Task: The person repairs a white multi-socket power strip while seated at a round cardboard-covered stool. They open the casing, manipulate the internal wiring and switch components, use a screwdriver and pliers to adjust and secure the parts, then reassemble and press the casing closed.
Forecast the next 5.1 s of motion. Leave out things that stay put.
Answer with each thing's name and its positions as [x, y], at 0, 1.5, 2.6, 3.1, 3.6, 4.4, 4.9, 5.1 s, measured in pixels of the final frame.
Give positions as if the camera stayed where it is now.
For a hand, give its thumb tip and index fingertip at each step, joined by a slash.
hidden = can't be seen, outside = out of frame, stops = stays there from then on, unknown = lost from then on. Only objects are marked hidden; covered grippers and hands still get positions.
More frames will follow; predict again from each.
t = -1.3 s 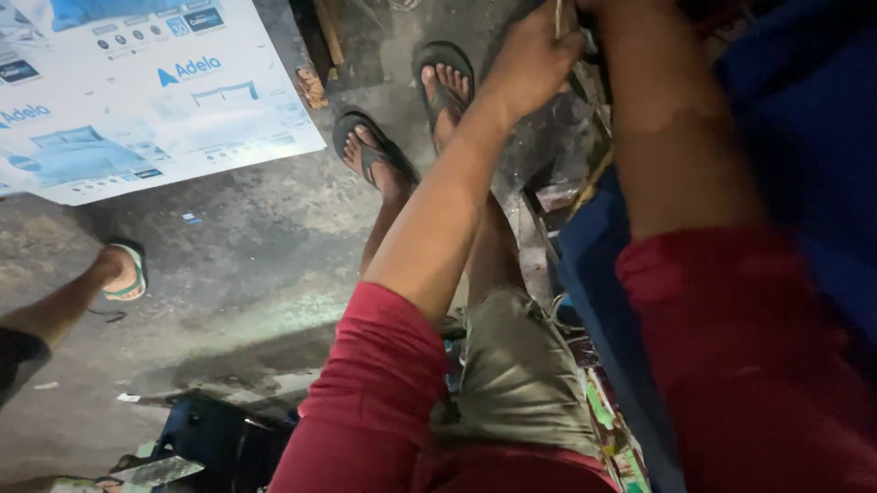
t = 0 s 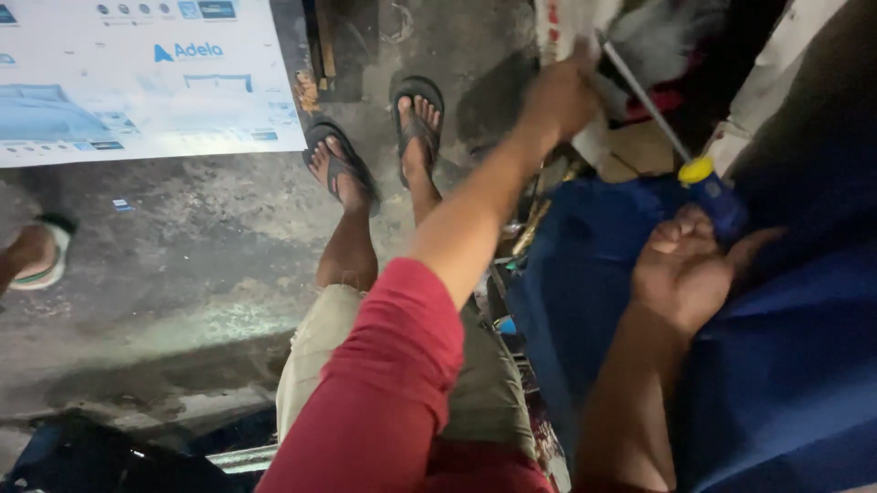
blue and yellow screwdriver: [681, 152] outside outside outside outside outside outside outside
left hand: [599, 96]/[592, 62] [270, 469]/[277, 462] outside outside outside outside outside outside
right hand: [775, 233]/[715, 216] outside outside outside outside outside outside outside

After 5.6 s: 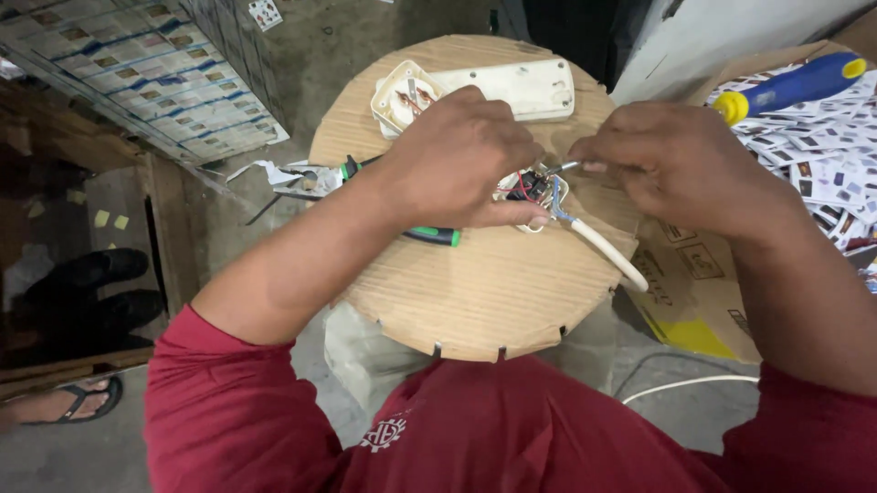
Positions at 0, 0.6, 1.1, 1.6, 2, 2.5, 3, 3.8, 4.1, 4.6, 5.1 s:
blue and yellow screwdriver: [706, 118] [686, 117] [680, 81] [686, 99] [702, 167] [709, 179] [702, 195] [693, 133] [674, 107] [707, 114] [705, 204]
opened white power strip with cord: [470, 147] [465, 147] [467, 147] [467, 148] [466, 150] [468, 155] [465, 162] stops
left hand: [535, 228]/[517, 170] [529, 253]/[536, 162] [531, 252]/[543, 153] [535, 251]/[545, 155] [535, 254]/[543, 154] [528, 211]/[531, 161] [525, 199]/[539, 154] stops
right hand: [622, 173]/[580, 152] [605, 174]/[573, 155] [603, 161]/[573, 149] [601, 175]/[573, 157] [604, 188]/[576, 165] [605, 195]/[578, 165] [591, 200]/[573, 166] [602, 181]/[578, 159] [595, 170]/[572, 154] [612, 180]/[579, 153] [597, 194]/[600, 177]

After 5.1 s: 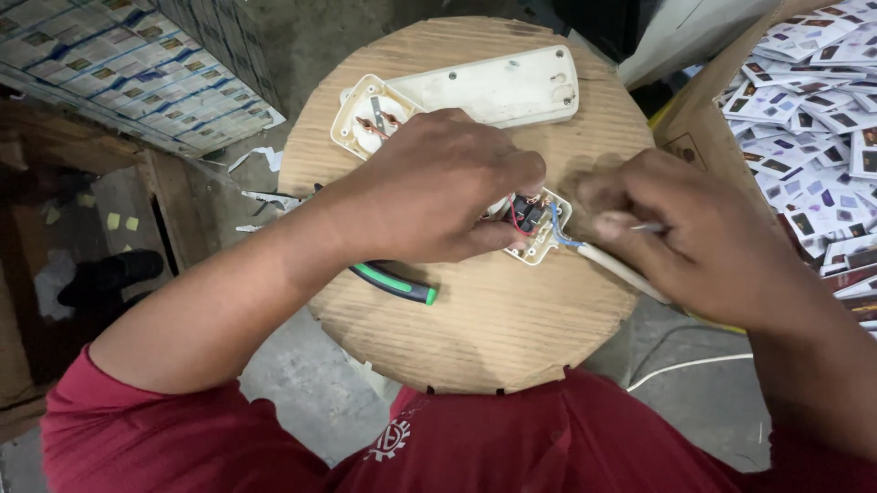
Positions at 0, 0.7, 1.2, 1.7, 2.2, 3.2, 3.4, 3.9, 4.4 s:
blue and yellow screwdriver: [733, 240] [784, 184] [785, 71] [814, 257] [759, 264] [794, 139] [784, 207] [794, 231] [808, 138]
right hand: [601, 224]/[606, 197] [618, 221]/[575, 188] [597, 198]/[580, 194] [640, 261]/[593, 204] [630, 225]/[600, 172] [604, 211]/[568, 187] [616, 233]/[574, 195] [639, 196]/[613, 158] [606, 205]/[578, 177]

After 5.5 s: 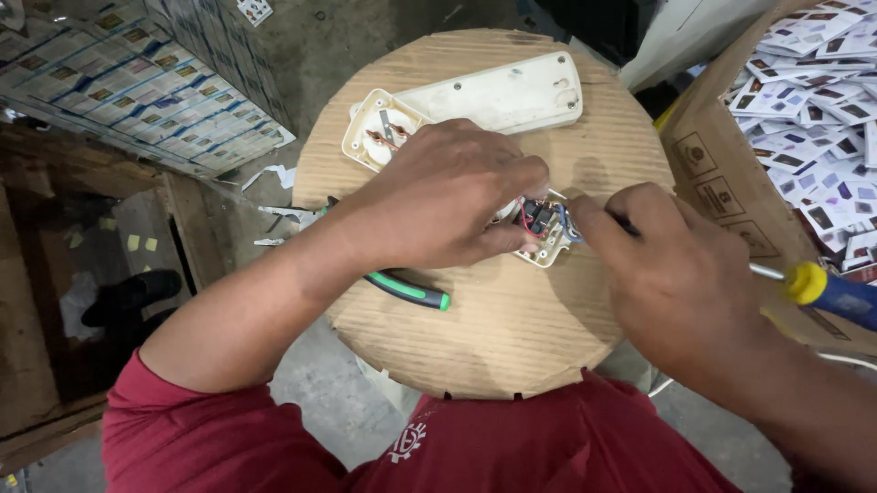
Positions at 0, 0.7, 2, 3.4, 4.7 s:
blue and yellow screwdriver: [773, 274] [723, 305] [710, 154] [740, 237] [523, 371]
right hand: [621, 258]/[579, 207] [597, 254]/[573, 203] [596, 217]/[565, 194] [594, 218]/[567, 192] [439, 415]/[408, 383]

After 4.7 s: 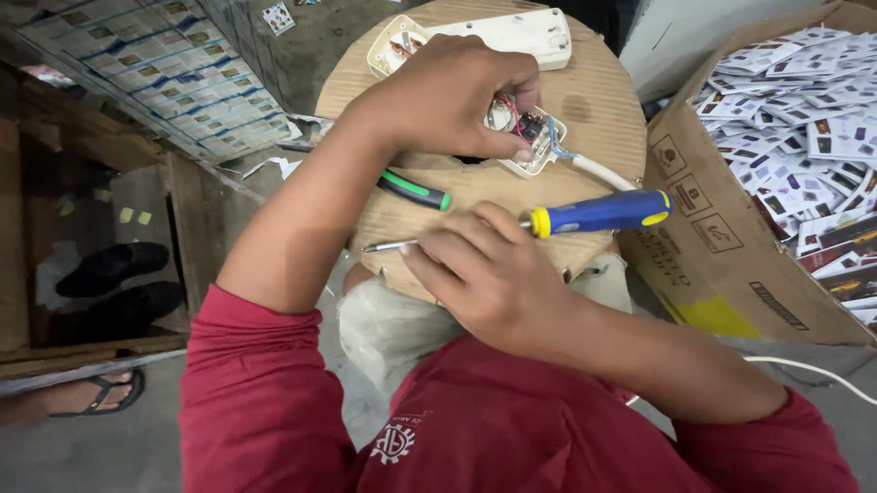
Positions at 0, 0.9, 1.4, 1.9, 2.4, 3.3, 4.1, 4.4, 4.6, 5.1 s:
green and black pliers: [384, 175] [384, 175] [384, 175] [369, 165] [356, 159] [834, 136] [645, 77] [626, 82] [622, 88] [644, 94]
left hand: [518, 153]/[516, 104] [514, 157]/[506, 106] [516, 154]/[507, 106] [499, 147]/[504, 107] [499, 135]/[513, 104] [506, 166]/[509, 107] [515, 155]/[509, 104] [520, 154]/[509, 105] [521, 153]/[509, 104] [521, 147]/[510, 103]
right hand: [437, 282]/[413, 245] [565, 162]/[564, 133] [456, 259]/[436, 217] [412, 198]/[399, 166] [389, 199]/[403, 174] [837, 163]/[839, 123] [736, 86]/[707, 32] [736, 72]/[716, 16] [721, 75]/[707, 27] [732, 98]/[739, 82]

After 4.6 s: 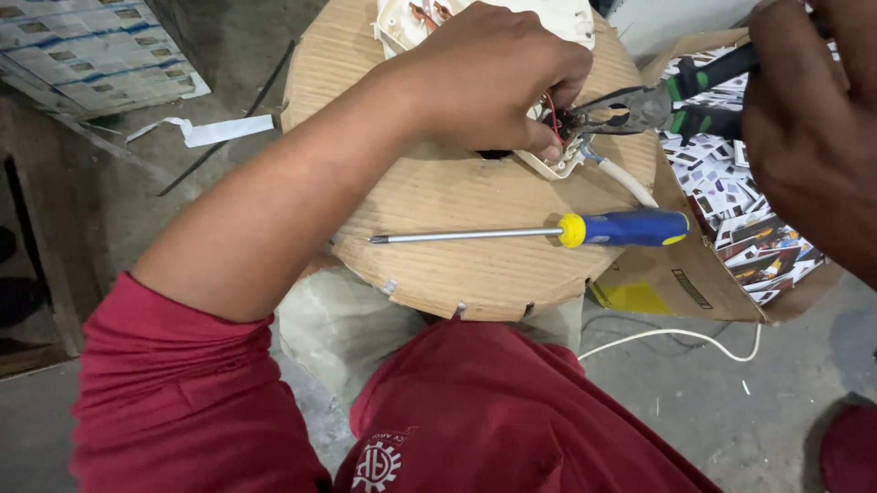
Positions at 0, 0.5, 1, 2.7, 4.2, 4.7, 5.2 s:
green and black pliers: [688, 104] [691, 111] [689, 133] hidden [695, 101] [692, 122] [688, 152]
left hand: [549, 157]/[544, 101] [549, 150]/[546, 101] [549, 151]/[561, 103] [543, 159]/[553, 112] [548, 158]/[559, 112] stops
right hand: [800, 107]/[800, 57] [782, 127]/[798, 114] [775, 150]/[791, 138] unknown

